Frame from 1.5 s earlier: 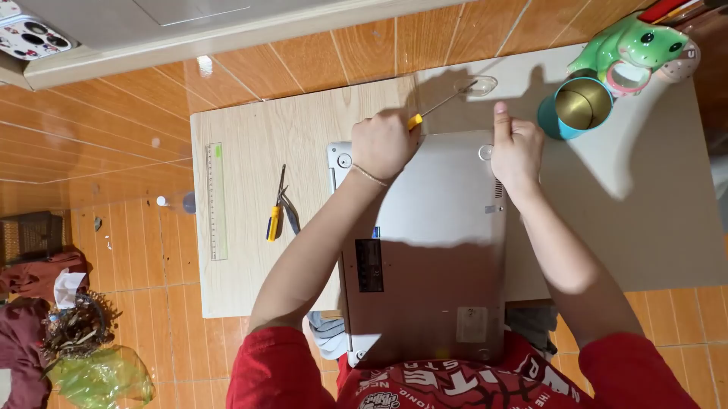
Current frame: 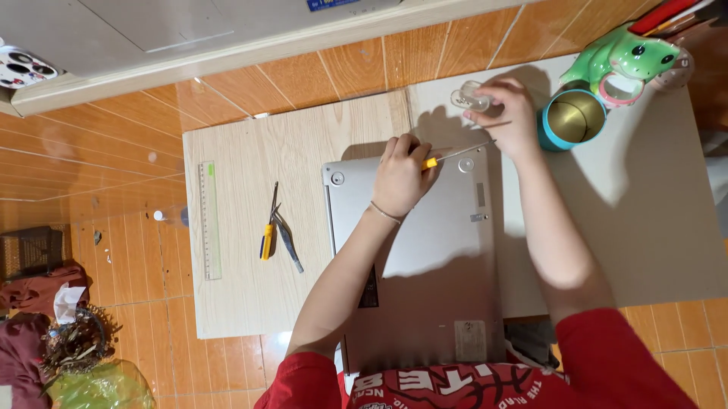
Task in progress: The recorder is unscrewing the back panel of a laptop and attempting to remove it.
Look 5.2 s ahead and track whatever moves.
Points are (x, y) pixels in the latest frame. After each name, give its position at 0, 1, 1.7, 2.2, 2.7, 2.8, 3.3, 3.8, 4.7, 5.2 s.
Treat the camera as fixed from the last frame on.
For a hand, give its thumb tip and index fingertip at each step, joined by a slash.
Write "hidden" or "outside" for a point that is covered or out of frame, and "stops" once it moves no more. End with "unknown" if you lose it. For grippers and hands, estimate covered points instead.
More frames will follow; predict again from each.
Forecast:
yellow and red screwdriver: (437, 160) (357, 188) (387, 208) (391, 204) (370, 199) (360, 196) (349, 180) (351, 175) (350, 172) (340, 174)
small clear plastic screw container: (470, 100) (431, 167) (430, 164) (428, 164) (429, 160) (442, 149) (479, 107) (472, 108) stops
left hand: (433, 160)/(428, 148) (362, 203)/(351, 193) (396, 215)/(377, 210) (399, 211)/(381, 204) (376, 207)/(366, 203) (365, 204)/(353, 199) (341, 179)/(340, 177) (342, 174)/(343, 172) (343, 169)/(345, 169) (338, 180)/(332, 175)
right hand: (464, 116)/(475, 94) (430, 180)/(439, 155) (435, 176)/(436, 152) (433, 176)/(433, 152) (432, 175)/(435, 149) (435, 165)/(447, 139) (475, 122)/(487, 99) (473, 117)/(483, 95) (404, 163)/(414, 151) (412, 166)/(422, 154)

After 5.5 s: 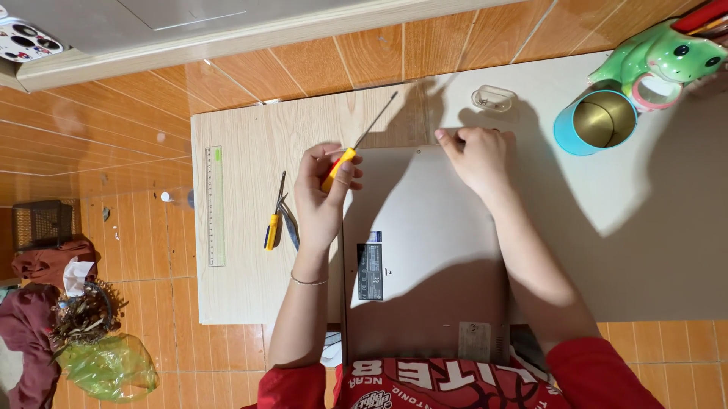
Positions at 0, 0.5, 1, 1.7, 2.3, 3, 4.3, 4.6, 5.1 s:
yellow and red screwdriver: (351, 152) (407, 115) (392, 110) (388, 143) (394, 136) (382, 139) (388, 139) (407, 146) hidden
left hand: (349, 163)/(346, 157) (409, 125)/(397, 115) (397, 116)/(385, 92) (406, 148)/(385, 147) (411, 138)/(384, 142) (399, 136)/(374, 145) (403, 138)/(381, 143) (409, 146)/(388, 143) (421, 141)/(409, 143)

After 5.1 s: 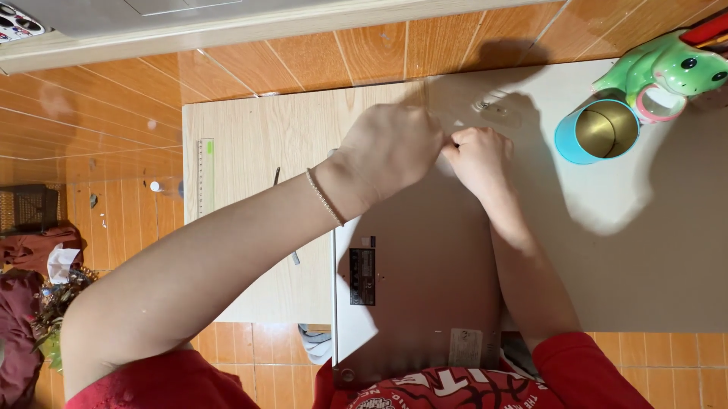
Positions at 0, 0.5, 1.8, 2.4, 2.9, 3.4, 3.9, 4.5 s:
left hand: (420, 144)/(408, 146) (435, 152)/(453, 138) (425, 147)/(442, 140) (422, 163)/(423, 151) (417, 165)/(427, 158) (408, 144)/(405, 144) (393, 142)/(403, 134) (371, 166)/(376, 160)

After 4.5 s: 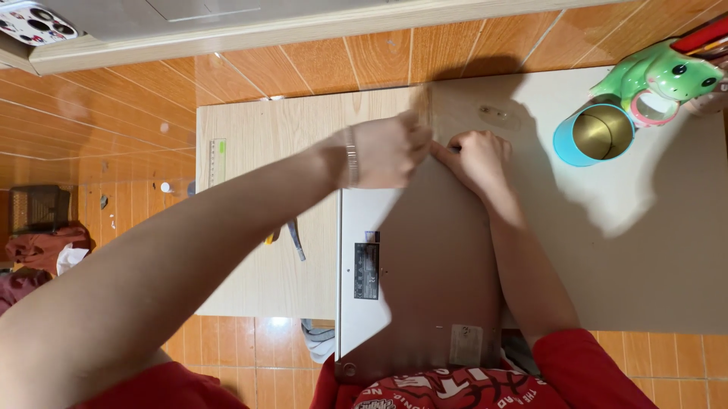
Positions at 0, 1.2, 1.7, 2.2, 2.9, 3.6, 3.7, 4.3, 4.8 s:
silver laptop: (420, 256) (419, 256) (427, 235) (461, 249) (464, 254) (466, 251) (469, 254) (466, 245) (467, 246)
yellow and red screwdriver: hidden (385, 119) (304, 159) (339, 232) (338, 187) (336, 143) stops
left hand: (378, 166)/(383, 161) (390, 129)/(374, 128) (313, 163)/(301, 167) (341, 239)/(333, 232) (341, 133)/(334, 134) (417, 136)/(401, 145) (420, 132)/(401, 143) (407, 131)/(395, 147) (451, 141)/(443, 152)
right hand: (433, 150)/(448, 152) (480, 288)/(505, 269) (479, 203)/(490, 179) (475, 187)/(489, 172) (486, 182)/(496, 179) (474, 156)/(488, 172) (474, 154)/(488, 172) (457, 135)/(479, 166) (459, 132)/(473, 160)

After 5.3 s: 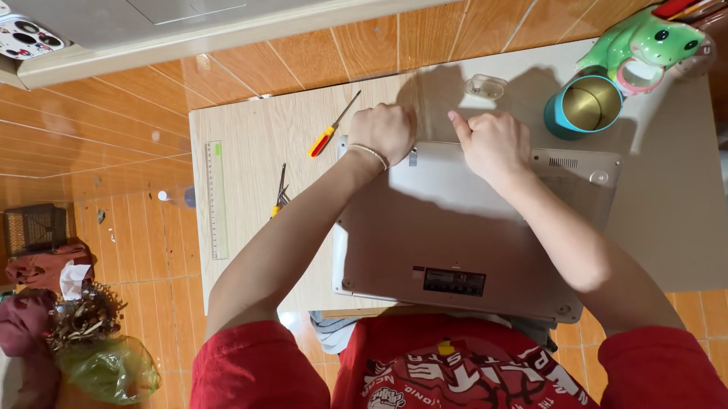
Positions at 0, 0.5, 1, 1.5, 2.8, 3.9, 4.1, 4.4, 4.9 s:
silver laptop: (472, 231) (480, 234) (514, 273) (521, 306) (517, 286) (515, 291) (510, 280) (510, 284) (516, 293)
left hand: (409, 119)/(403, 130) (366, 170)/(363, 164) (362, 240)/(359, 203) (376, 279)/(363, 228) (411, 271)/(435, 237) (438, 289)/(430, 243) (492, 257)/(453, 256) (487, 228)/(451, 248) (480, 242)/(442, 253)
right hand: (450, 118)/(474, 146) (474, 131)/(503, 162) (489, 274)/(566, 281) (453, 292)/(484, 267) (455, 278)/(483, 254) (465, 294)/(487, 254) (485, 281)/(517, 253) (475, 276)/(488, 258) (465, 278)/(487, 266)

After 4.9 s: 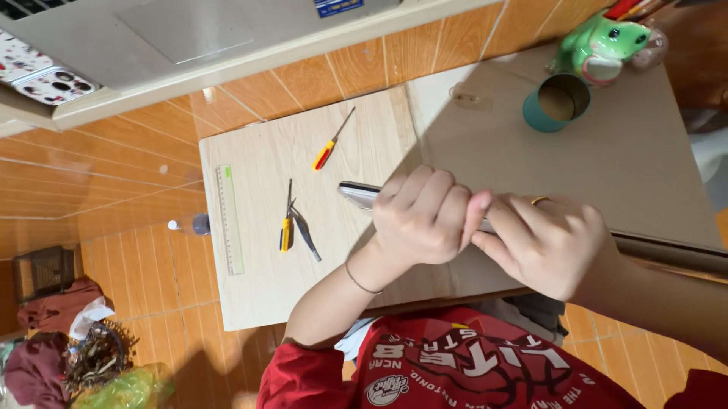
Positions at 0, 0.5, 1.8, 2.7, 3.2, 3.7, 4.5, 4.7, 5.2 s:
silver laptop: (523, 227) (536, 233) (539, 221) (558, 215) (529, 227) (526, 227) stops
left hand: (487, 180)/(455, 198) (500, 241)/(485, 202) (564, 243)/(560, 203) (402, 232)/(393, 197) (385, 245)/(360, 194) (402, 239)/(356, 211) (428, 239)/(406, 194) (427, 235)/(420, 199) (434, 238)/(434, 202)
right hand: (477, 230)/(495, 215) (599, 264)/(631, 238) (701, 232)/(688, 212) (685, 202)/(698, 181) (450, 244)/(454, 202) (452, 237)/(459, 209) (456, 241)/(462, 210) (461, 240)/(465, 198) (471, 232)/(480, 205)

